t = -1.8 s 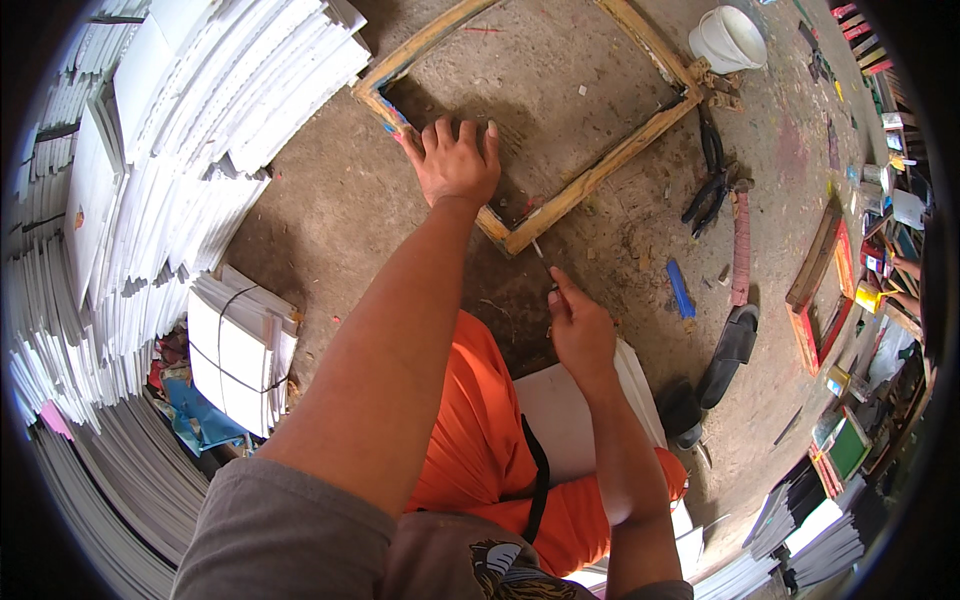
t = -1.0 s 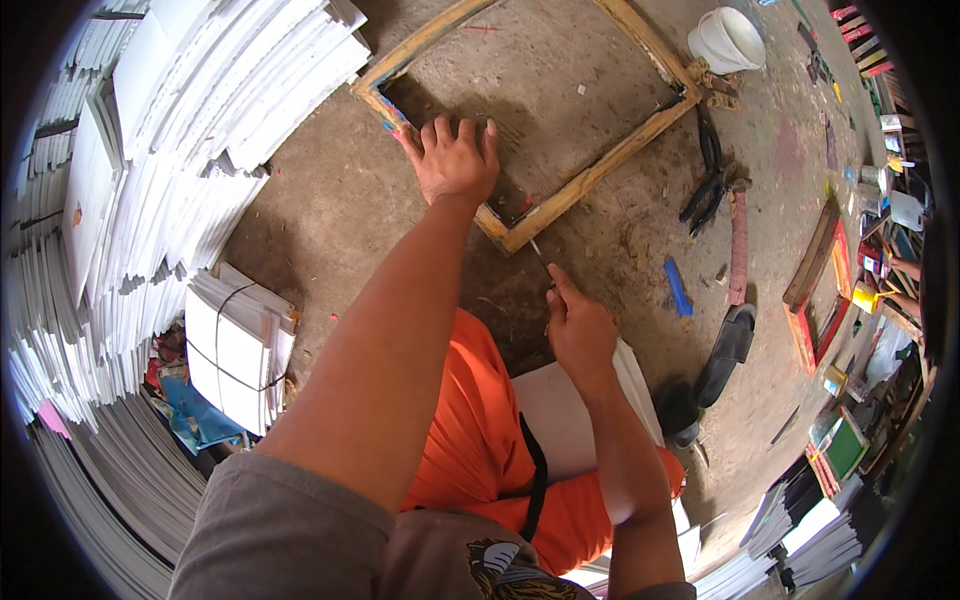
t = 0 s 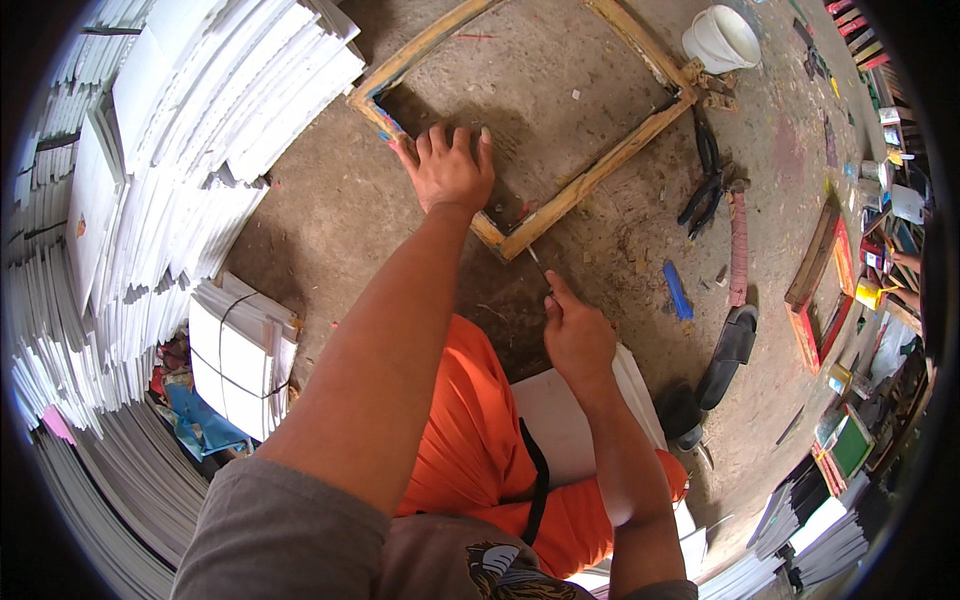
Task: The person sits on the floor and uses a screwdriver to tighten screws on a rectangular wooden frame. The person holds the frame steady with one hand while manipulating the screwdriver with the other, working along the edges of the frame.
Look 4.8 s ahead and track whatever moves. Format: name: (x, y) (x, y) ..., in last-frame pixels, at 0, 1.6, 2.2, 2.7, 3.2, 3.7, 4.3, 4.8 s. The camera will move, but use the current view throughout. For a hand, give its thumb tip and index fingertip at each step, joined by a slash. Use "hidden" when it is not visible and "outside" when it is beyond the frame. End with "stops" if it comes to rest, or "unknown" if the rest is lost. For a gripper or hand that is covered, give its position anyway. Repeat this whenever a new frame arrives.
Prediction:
red-handled screwdriver: (552, 288) (584, 341) (588, 320) (583, 292) (584, 288) (584, 287) (582, 307) (581, 296)
left hand: (485, 136)/(464, 132) (463, 238)/(457, 190) (502, 243)/(490, 192) (481, 128)/(452, 118) stops
right hand: (551, 303)/(551, 273) (592, 331)/(585, 308) (580, 333)/(587, 305) (582, 298)/(579, 275) (583, 303)/(582, 275) (584, 302)/(582, 272) (582, 292)/(571, 276) (578, 306)/(578, 279)

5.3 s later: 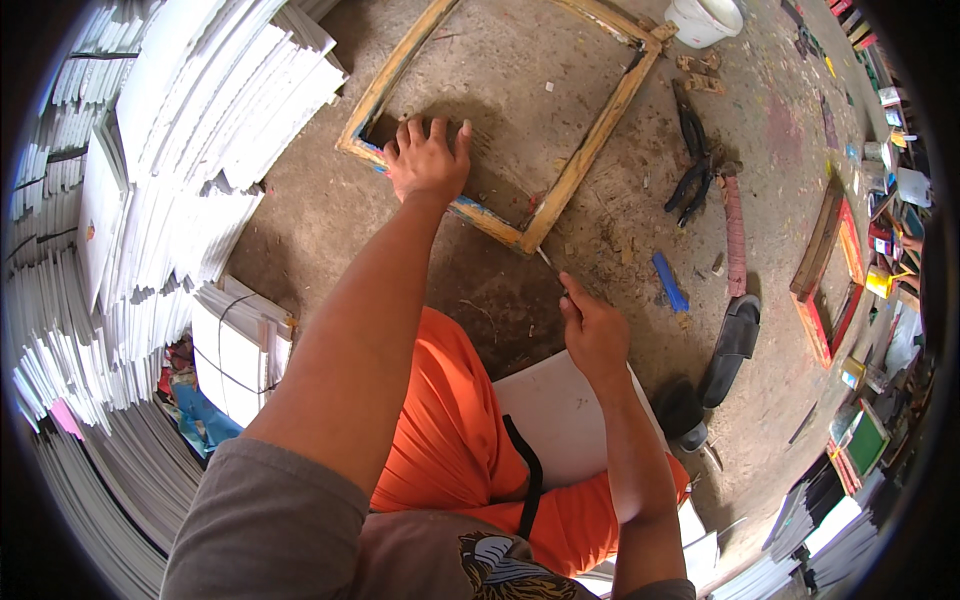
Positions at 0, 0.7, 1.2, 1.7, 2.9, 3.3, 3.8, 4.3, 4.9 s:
red-handled screwdriver: (569, 292) (568, 287) (569, 285) (570, 287) (561, 299) (561, 298) (565, 296) (568, 290) (552, 324)
left hand: (467, 130)/(438, 119) (470, 131)/(440, 120) (471, 131)/(438, 120) (472, 130)/(439, 120) (470, 129)/(440, 119) (469, 130)/(441, 120) (474, 133)/(443, 121) (474, 131)/(440, 118) (486, 145)/(453, 128)
right hand: (564, 302)/(564, 275) (571, 311)/(567, 276) (571, 302)/(566, 270) (569, 306)/(566, 272) (558, 309)/(559, 284) (559, 308)/(559, 283) (561, 313)/(559, 278) (565, 304)/(563, 274) (563, 310)/(544, 293)

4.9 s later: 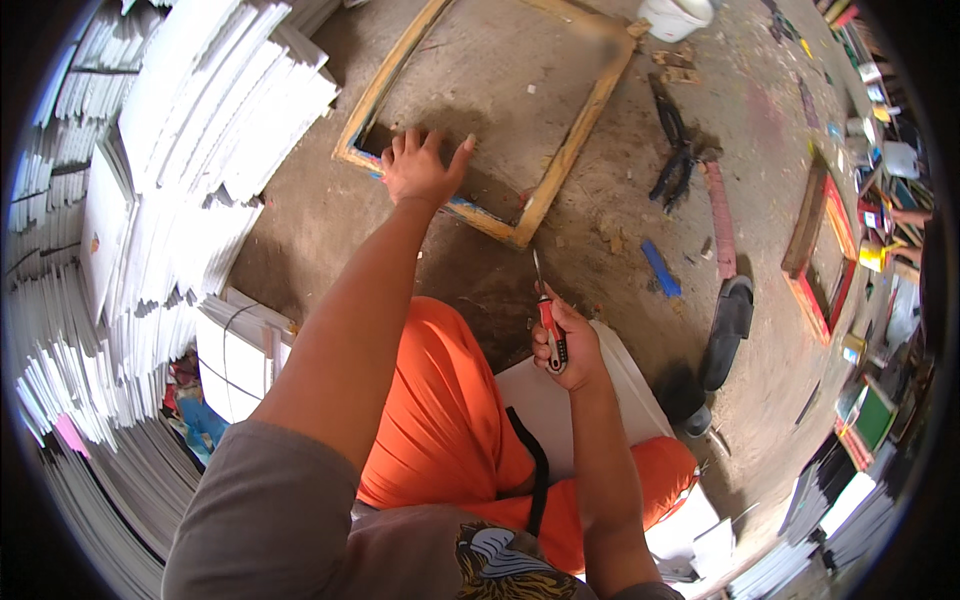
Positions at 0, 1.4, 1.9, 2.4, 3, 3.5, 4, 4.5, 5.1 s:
bare wooden rectangular frame: (487, 103) (476, 89) (473, 87) (474, 87) (475, 91) (475, 91) (475, 93) (471, 95) (467, 92)
red-handled screwdriver: (547, 315) (577, 266) (570, 260) (569, 259) (561, 258) (564, 259) (562, 258) (556, 256) (566, 245)
left hand: (472, 148)/(440, 134) (504, 151)/(468, 127) (505, 153)/(474, 126) (507, 154)/(475, 128) (510, 162)/(484, 133) (509, 158)/(483, 132) (508, 162)/(485, 134) (503, 164)/(489, 134) (498, 157)/(482, 132)
right hand: (557, 300)/(537, 286) (571, 278)/(582, 250) (565, 271)/(576, 244) (565, 275)/(575, 245) (552, 269)/(564, 243) (554, 275)/(567, 246) (549, 275)/(567, 244) (549, 261)/(566, 235) (560, 257)/(572, 230)

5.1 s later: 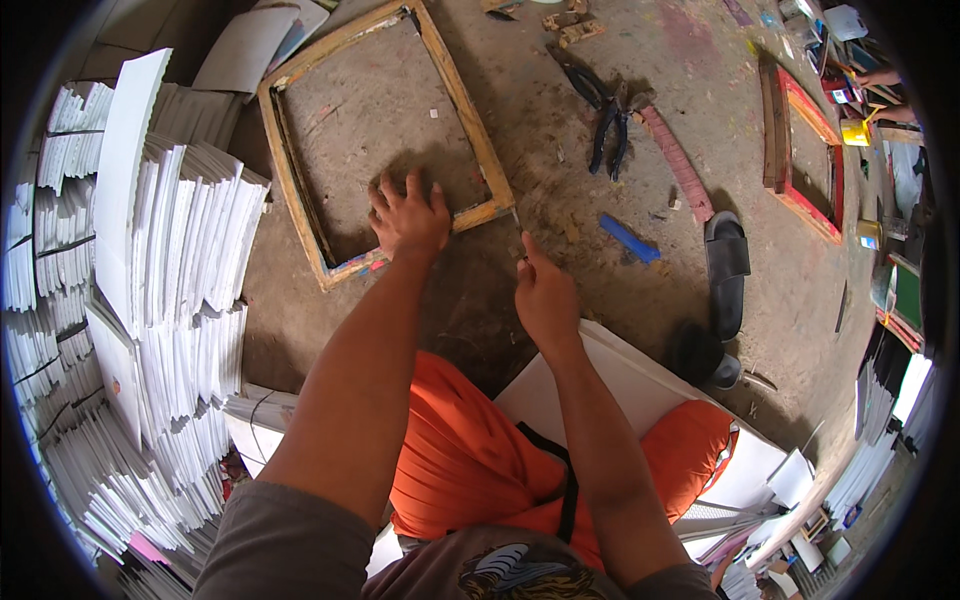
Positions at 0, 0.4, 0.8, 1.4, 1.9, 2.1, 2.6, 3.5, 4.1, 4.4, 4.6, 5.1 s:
bare wooden rectangular frame: (384, 138) (385, 138) (384, 140) (385, 144) (385, 143) (386, 142) (384, 144) (384, 140) (395, 163) (389, 165) (394, 164) hidden
red-handled screwdriver: (526, 252) (527, 252) (529, 248) (529, 272) (538, 271) (534, 254) (519, 255) (513, 250) (544, 230) (541, 228) (539, 230) (549, 231)
left hand: (436, 189)/(414, 170) (435, 189)/(414, 170) (437, 196)/(417, 175) (438, 191)/(416, 171) (433, 186)/(414, 170) (434, 187)/(415, 171) (435, 187)/(416, 171) (438, 189)/(418, 168) (476, 198)/(445, 177) stops
right hand: (524, 266)/(529, 234) (522, 267)/(527, 237) (525, 268)/(531, 238) (519, 252)/(522, 235) (534, 259)/(530, 237) (529, 264)/(532, 239) (518, 265)/(525, 236) (501, 267)/(521, 232) (536, 241)/(554, 214) (532, 242)/(547, 218) (534, 235)/(544, 215) (542, 244)/(553, 214)

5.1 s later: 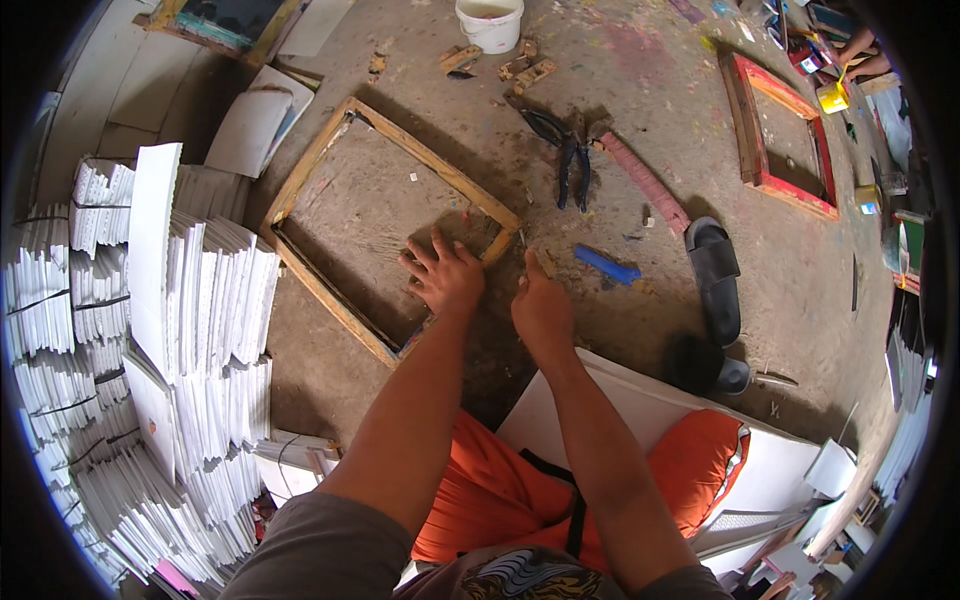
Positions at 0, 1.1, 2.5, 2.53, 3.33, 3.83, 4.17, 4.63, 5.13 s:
right hand: (523, 281)/(532, 252) (514, 266)/(523, 249) (545, 276)/(541, 251) (545, 275)/(541, 250) (545, 276)/(538, 252) (544, 276)/(539, 252) (545, 277)/(539, 252) (546, 278)/(540, 252) (538, 277)/(535, 254)

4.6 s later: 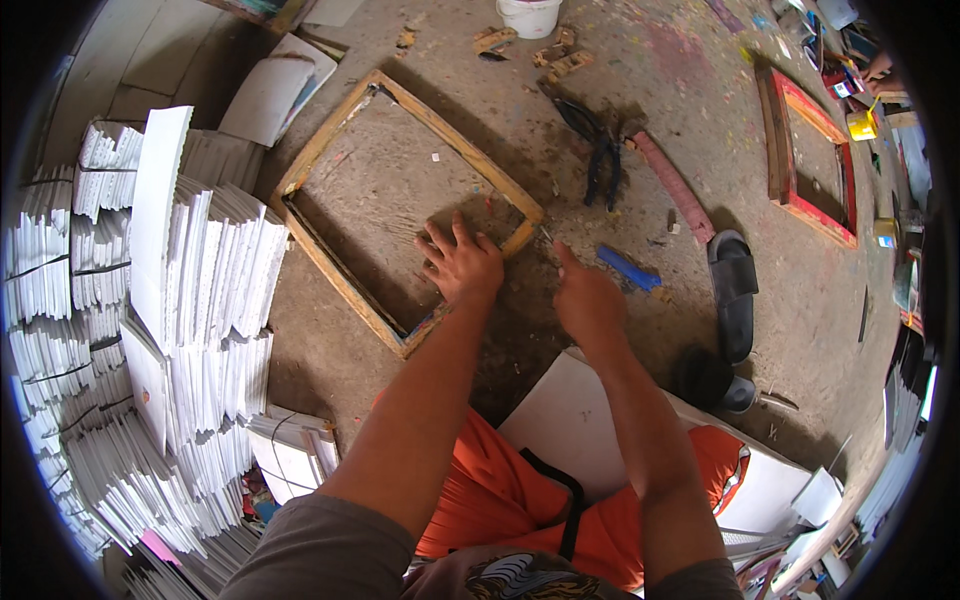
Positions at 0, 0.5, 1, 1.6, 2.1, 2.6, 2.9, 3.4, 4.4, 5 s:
red-handled screwdriver: (562, 261) (557, 259) (556, 281) (556, 266) (560, 265) (561, 263) (561, 264) (554, 262) (558, 280) (558, 326)
left hand: (478, 236)/(453, 216) (478, 235)/(455, 215) (477, 235)/(453, 217) (477, 235)/(453, 217) (477, 235)/(455, 216) (477, 235)/(455, 216) (477, 236)/(456, 215) (480, 237)/(456, 216) (478, 233)/(455, 214) (463, 250)/(434, 238)
right hand: (565, 276)/(560, 248) (556, 274)/(555, 249) (555, 260)/(544, 250) (557, 277)/(552, 251) (560, 277)/(556, 251) (562, 275)/(557, 251) (563, 277)/(557, 249) (558, 271)/(556, 247) (560, 260)/(544, 255) (552, 337)/(558, 321)

